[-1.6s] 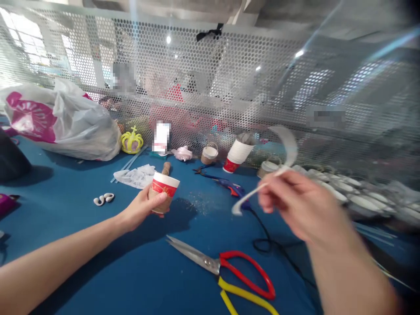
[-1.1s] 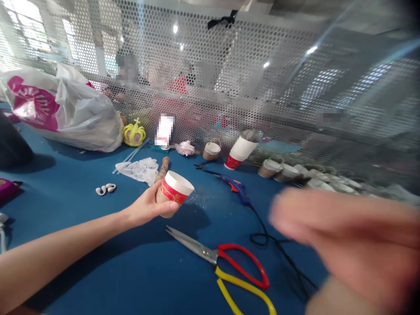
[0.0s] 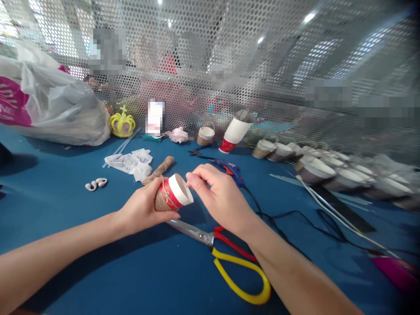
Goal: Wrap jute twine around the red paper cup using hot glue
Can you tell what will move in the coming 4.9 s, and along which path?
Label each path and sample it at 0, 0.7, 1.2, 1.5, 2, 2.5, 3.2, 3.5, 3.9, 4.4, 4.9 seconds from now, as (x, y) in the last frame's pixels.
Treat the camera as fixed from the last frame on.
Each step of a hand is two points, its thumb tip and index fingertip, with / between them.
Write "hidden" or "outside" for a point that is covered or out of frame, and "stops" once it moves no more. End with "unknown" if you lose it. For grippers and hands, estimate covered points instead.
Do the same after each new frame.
red paper cup partly wrapped in twine: (173, 193) (179, 207) (175, 197) (172, 195) (171, 181) (182, 162) (165, 182) (172, 184) (177, 180) (179, 181) (173, 175)
blue hot glue gun: (230, 170) (230, 170) (230, 170) (230, 170) (230, 170) (230, 170) (230, 168) (229, 168) (244, 155) (225, 160) (217, 172)
left hand: (180, 215)/(172, 184) (177, 233)/(179, 193) (178, 210)/(176, 189) (180, 212)/(171, 172) (174, 204)/(164, 164) (176, 219)/(167, 215) (175, 189)/(168, 173) (178, 193)/(179, 181) (180, 183)/(183, 180) (183, 189)/(189, 174) (176, 177)/(180, 172)
right hand: (185, 177)/(191, 193) (184, 183)/(186, 190) (181, 184)/(188, 198) (171, 194)/(170, 178) (182, 180)/(185, 190) (196, 158)/(190, 165) (213, 155)/(213, 153) (227, 173)/(230, 170) (234, 163)/(234, 162) (207, 175)/(206, 175) (204, 188)/(199, 192)

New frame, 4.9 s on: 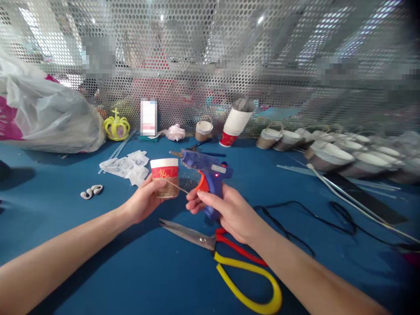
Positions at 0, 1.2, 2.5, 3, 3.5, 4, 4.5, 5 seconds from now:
red paper cup partly wrapped in twine: (165, 178) hidden (174, 194) stops
blue hot glue gun: (207, 171) (211, 166) (227, 193) (218, 203) (216, 209) (216, 212) (217, 212) (219, 209)
right hand: (196, 190)/(192, 195) (196, 181)/(191, 176) (214, 205)/(210, 205) (209, 212)/(218, 220) (209, 216)/(220, 223) (211, 218)/(220, 226) (212, 218)/(222, 227) (213, 215)/(223, 224)

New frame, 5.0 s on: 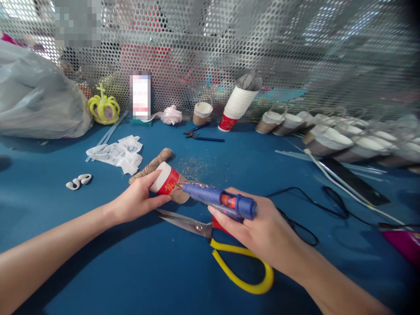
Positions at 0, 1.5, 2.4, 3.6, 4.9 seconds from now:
blue hot glue gun: (220, 200) (229, 189) (229, 192) (216, 211) (229, 155)
right hand: (213, 207)/(224, 216) (216, 200)/(237, 217) (216, 200)/(233, 216) (212, 216)/(224, 226) (223, 160)/(226, 167)

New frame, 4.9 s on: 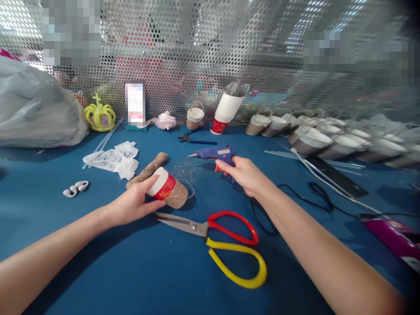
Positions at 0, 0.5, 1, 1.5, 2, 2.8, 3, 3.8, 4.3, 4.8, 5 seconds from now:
red paper cup partly wrapped in twine: (168, 189) (168, 189) (171, 196) (177, 204) (178, 204) (179, 205) (179, 203) (180, 204) (180, 204) (167, 183) (167, 185)
roll of jute twine: (148, 170) (148, 170) (148, 171) (154, 173) (157, 172) stops
left hand: (165, 201)/(166, 190) (166, 202)/(169, 188) (171, 208)/(174, 196) (173, 217)/(178, 201) (173, 217)/(179, 200) (172, 220)/(177, 209) (172, 219)/(176, 210) (172, 220)/(177, 210) (173, 220)/(178, 208) (171, 199)/(171, 187) (169, 208)/(172, 193)
right hand: (215, 161)/(218, 168) (202, 167)/(208, 177) (189, 172)/(196, 179) (192, 169)/(197, 179) (190, 170)/(196, 180) (186, 175)/(192, 187) (191, 171)/(198, 184) (183, 178)/(190, 189) (182, 178)/(190, 191) (176, 188)/(174, 177) (175, 199)/(176, 173)

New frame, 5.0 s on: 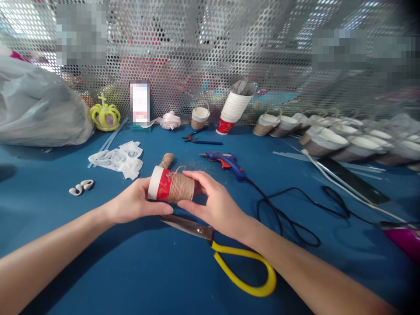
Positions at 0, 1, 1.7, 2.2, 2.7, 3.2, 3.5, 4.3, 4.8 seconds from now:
red paper cup partly wrapped in twine: (171, 186) (168, 202) (169, 205) (168, 201) (174, 191) (173, 189) (171, 190) stops
blue hot glue gun: (227, 162) (227, 162) (227, 162) (227, 162) (224, 161) (225, 157) (217, 184) (210, 195) (210, 195)
left hand: (174, 210)/(176, 195) (173, 187)/(172, 199) (175, 189)/(174, 202) (173, 183)/(173, 194) (176, 183)/(177, 191) (172, 181)/(171, 192) (172, 176)/(171, 191) stops
right hand: (179, 201)/(181, 174) (183, 216)/(164, 189) (182, 220)/(162, 192) (180, 219)/(169, 176) (232, 173)/(234, 173) (220, 174)/(223, 171) (210, 198)/(222, 206) (203, 205)/(212, 211) (204, 205)/(211, 211)

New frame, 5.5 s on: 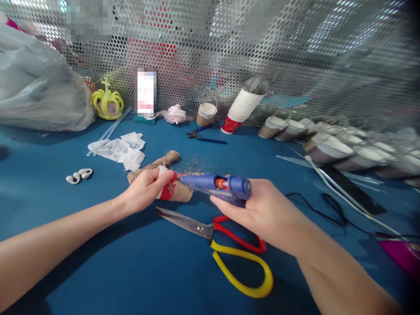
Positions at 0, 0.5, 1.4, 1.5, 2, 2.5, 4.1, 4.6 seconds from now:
blue hot glue gun: (220, 186) (225, 183) (228, 176) (227, 174) (226, 184) (224, 185) (224, 177) (224, 175)
right hand: (213, 197)/(230, 207) (217, 195)/(235, 206) (219, 190)/(229, 202) (218, 188)/(228, 200) (218, 195)/(234, 206) (217, 197)/(234, 208) (216, 191)/(230, 203) (215, 188)/(226, 199)

